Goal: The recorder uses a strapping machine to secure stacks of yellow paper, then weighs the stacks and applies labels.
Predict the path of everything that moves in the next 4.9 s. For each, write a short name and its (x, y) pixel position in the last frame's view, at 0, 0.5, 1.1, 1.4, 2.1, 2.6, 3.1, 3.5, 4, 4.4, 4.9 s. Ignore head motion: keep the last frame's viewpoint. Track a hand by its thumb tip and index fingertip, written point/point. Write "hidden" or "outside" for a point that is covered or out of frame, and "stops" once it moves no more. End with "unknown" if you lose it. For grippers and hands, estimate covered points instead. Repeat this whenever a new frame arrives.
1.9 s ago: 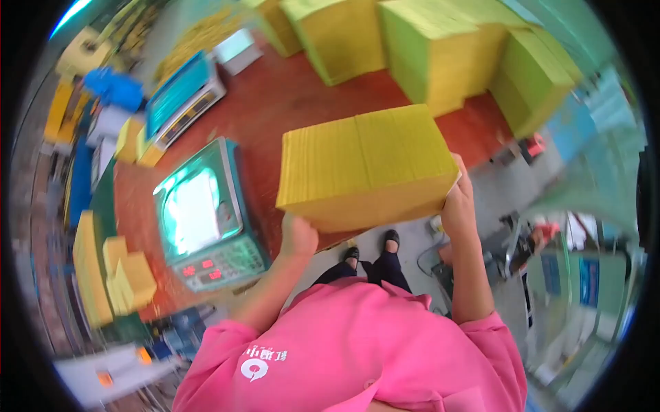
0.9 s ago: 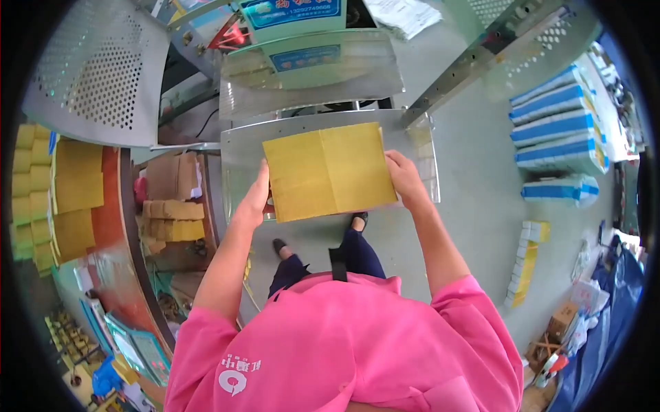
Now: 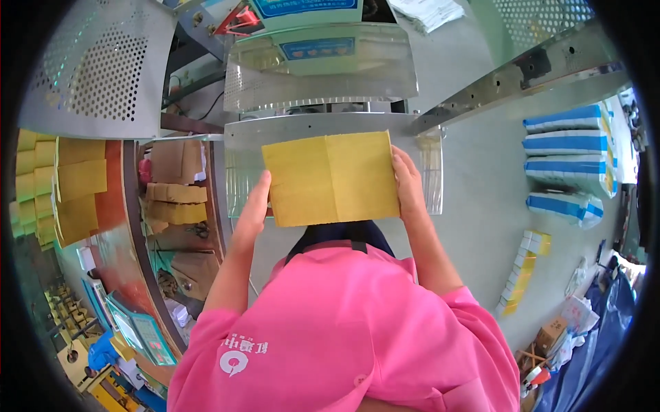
stack of yellow paper: (331, 178) (331, 180) (335, 168) (352, 109) (352, 104) (359, 100) (361, 96) (349, 114) (339, 167) (340, 164) (336, 170)
left hand: (264, 173)/(282, 173) (264, 175)/(282, 177) (275, 166)/(295, 157) (295, 105)/(311, 101) (307, 102)/(311, 91) (315, 93)/(317, 93) (320, 89)/(329, 90) (297, 114)/(311, 111) (280, 165)/(282, 167) (288, 166)/(286, 168) (279, 148)/(295, 145)
right hand: (396, 157)/(387, 147) (396, 162)/(385, 154) (396, 153)/(387, 144) (408, 100)/(399, 93) (413, 96)/(399, 88) (414, 95)/(401, 92) (413, 97)/(394, 98) (405, 108)/(388, 105) (403, 164)/(399, 166) (401, 146)/(392, 138) (400, 156)/(394, 148)

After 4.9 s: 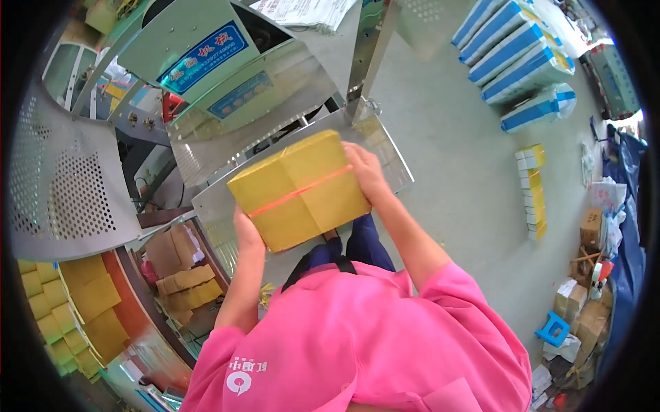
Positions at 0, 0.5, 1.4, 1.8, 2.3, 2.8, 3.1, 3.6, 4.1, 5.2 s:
stack of yellow paper: (300, 192) (306, 195) (529, 232) (560, 206) (561, 194) (539, 183) (536, 181) (536, 181) (539, 181) hidden
left hand: (243, 195)/(257, 187) (298, 194)/(315, 186) (531, 211)/(525, 213) (562, 178)/(557, 180) (557, 176)/(557, 181) (534, 177)/(534, 180) (531, 177)/(530, 180) (530, 172)/(528, 177) (534, 173)/(528, 176) (521, 287)/(520, 287)
right hand: (349, 150)/(342, 146) (362, 161)/(352, 149) (540, 240)/(532, 238) (567, 218)/(561, 216) (568, 198)/(562, 198) (548, 178)/(543, 183) (543, 172)/(538, 179) (542, 172)/(540, 175) (544, 174)/(544, 174) (520, 208)/(515, 206)

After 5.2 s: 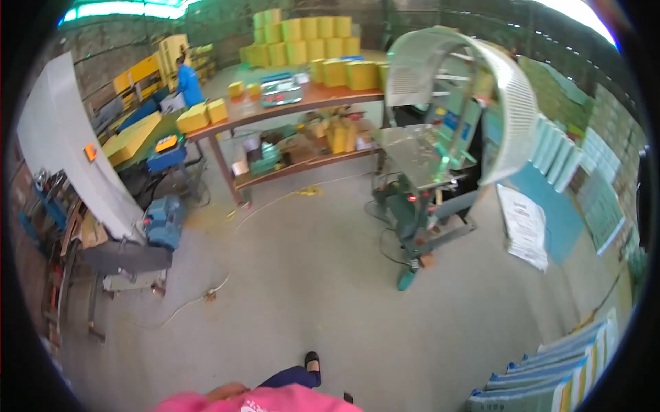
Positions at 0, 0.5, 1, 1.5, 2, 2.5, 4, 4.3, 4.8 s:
white paper sheet: hidden hidden hidden hidden hidden (285, 88) (283, 84) (304, 68) (353, 63)
white paper sheet: hidden (284, 87) (284, 87) (284, 87) (284, 87) (287, 88) (288, 85) (312, 81) (351, 94)
left hand: (248, 379)/(246, 382) (251, 287)/(252, 291) (266, 227)/(266, 233) (286, 95)/(282, 96) (289, 93)/(279, 90) (285, 89)/(280, 91) (283, 89)/(283, 89) (299, 72)/(299, 68) (347, 60)/(346, 61)
right hand: (359, 401)/(361, 399) (362, 316)/(361, 317) (390, 241)/(392, 243) (330, 167)/(329, 171) (318, 111)/(315, 112) (311, 97)/(308, 98) (287, 88)/(287, 89) (318, 84)/(318, 83) (358, 94)/(359, 95)

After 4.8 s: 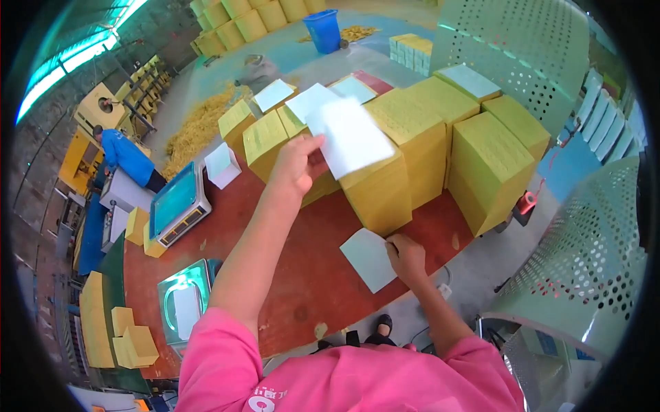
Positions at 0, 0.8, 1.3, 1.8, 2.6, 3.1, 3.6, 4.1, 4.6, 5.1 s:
stack of yellow paper: (375, 185) (375, 185) (375, 185) (375, 185) (349, 312) (369, 362) outside outside outside outside
white paper sheet: (351, 137) (357, 147) (355, 148) (353, 144) (340, 313) (424, 394) outside (454, 403) hidden hidden
white paper sheet: (370, 259) (370, 259) (370, 259) (407, 258) (387, 345) (398, 405) outside outside outside outside
left hand: (319, 134)/(320, 139) (335, 150)/(325, 162) (333, 153)/(325, 164) (327, 120)/(313, 122) (342, 296)/(363, 271) (353, 342)/(368, 318) outside/(480, 406) (459, 402)/(460, 399) (465, 406)/(470, 402) (463, 403)/(467, 397)
right hand: (390, 245)/(391, 243) (389, 246)/(390, 243) (389, 245)/(390, 244) (423, 238)/(419, 233) (392, 324)/(384, 326) (415, 395)/(414, 388) outside outside outside outside

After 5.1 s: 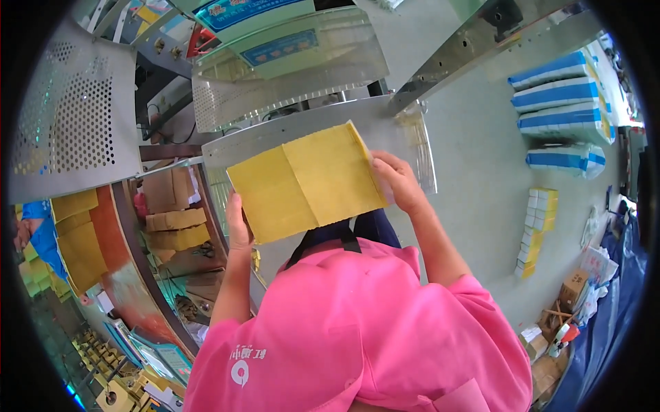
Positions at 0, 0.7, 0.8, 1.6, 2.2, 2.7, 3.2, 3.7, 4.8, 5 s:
stack of yellow paper: (306, 182) (306, 184) (306, 184) (310, 156) (320, 157) (314, 109) (315, 106) (315, 107) (323, 93) (321, 95)
left hand: (236, 196)/(248, 183) (235, 195)/(249, 184) (234, 194)/(249, 183) (241, 185)/(254, 168) (271, 188)/(269, 174) (245, 103)/(268, 113) (247, 110)/(266, 108) (247, 109)/(266, 107) (268, 100)/(273, 86) (277, 102)/(277, 90)
right hand: (376, 163)/(365, 159) (376, 168)/(368, 166) (375, 168)/(368, 165) (382, 138)/(370, 118) (381, 137)/(374, 115) (376, 86)/(366, 96) (389, 98)/(376, 92) (385, 94)/(374, 94) (382, 76)/(371, 69) (381, 77)/(370, 70)

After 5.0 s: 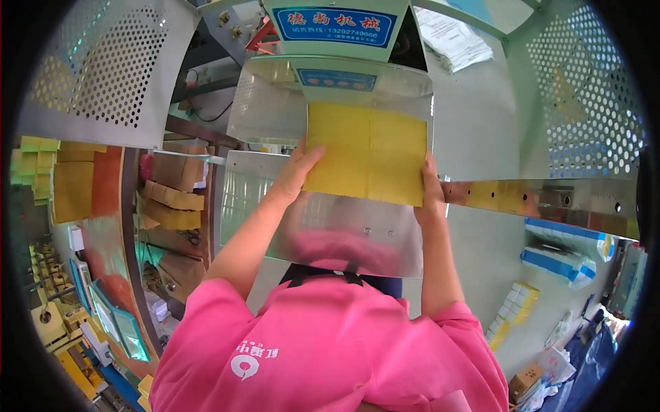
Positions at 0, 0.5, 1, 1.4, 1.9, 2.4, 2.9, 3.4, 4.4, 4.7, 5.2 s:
stack of yellow paper: (366, 153) (368, 154) (372, 154) (369, 150) (337, 208) (327, 213) (326, 217) (323, 218) (395, 355) (431, 375) (485, 382)
left hand: (323, 148)/(326, 130) (325, 150)/(328, 138) (342, 154)/(343, 149) (339, 144)/(339, 137) (302, 205)/(298, 193) (264, 202)/(267, 203) (273, 194)/(291, 190) (259, 171)/(282, 175) (406, 328)/(403, 324) (452, 358)/(447, 356) (508, 369)/(502, 368)
right hand: (429, 161)/(419, 146) (433, 165)/(418, 145) (430, 167)/(412, 161) (425, 164)/(412, 160) (381, 229)/(386, 220) (416, 251)/(404, 244) (382, 259)/(380, 261) (405, 238)/(394, 222) (416, 376)/(420, 368) (433, 392)/(438, 386) (478, 398)/(479, 393)

